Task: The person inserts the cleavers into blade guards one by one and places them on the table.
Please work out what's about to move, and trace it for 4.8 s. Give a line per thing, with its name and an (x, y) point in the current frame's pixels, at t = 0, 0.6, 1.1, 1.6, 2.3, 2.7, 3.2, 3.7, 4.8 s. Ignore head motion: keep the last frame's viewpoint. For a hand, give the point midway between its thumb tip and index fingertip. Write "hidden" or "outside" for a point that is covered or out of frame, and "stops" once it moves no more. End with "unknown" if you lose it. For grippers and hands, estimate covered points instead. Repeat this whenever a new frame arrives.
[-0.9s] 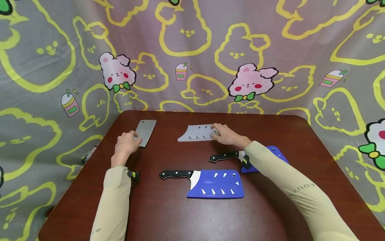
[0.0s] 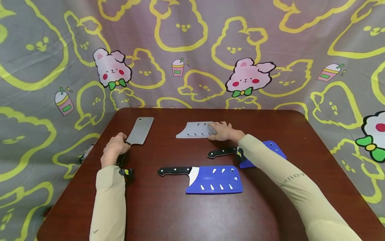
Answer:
steel cleaver with black handle: (139, 133) (139, 133) (140, 134) (143, 128) (155, 119) (164, 117) (175, 117) (181, 117) (188, 121)
translucent white blade guard: (197, 130) (199, 131) (202, 133) (204, 131) (209, 124) (216, 120) (232, 117) (243, 118) (247, 119)
left hand: (126, 142) (125, 147) (126, 149) (128, 141) (143, 130) (150, 126) (158, 124) (163, 126) (166, 130)
right hand: (208, 131) (212, 134) (213, 134) (215, 132) (217, 122) (227, 114) (244, 107) (259, 105) (265, 103)

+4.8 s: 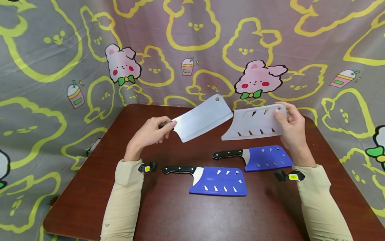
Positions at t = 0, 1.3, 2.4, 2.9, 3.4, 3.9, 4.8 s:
steel cleaver with black handle: (196, 121) (205, 141) (219, 145) (217, 146) (226, 145) (237, 139) (228, 135)
translucent white blade guard: (256, 123) (266, 125) (232, 140) (229, 141) (237, 141) (250, 136) (240, 135)
left hand: (173, 129) (185, 141) (202, 144) (203, 144) (211, 147) (202, 146) (198, 135)
right hand: (275, 107) (284, 105) (248, 119) (245, 122) (253, 122) (265, 121) (251, 124)

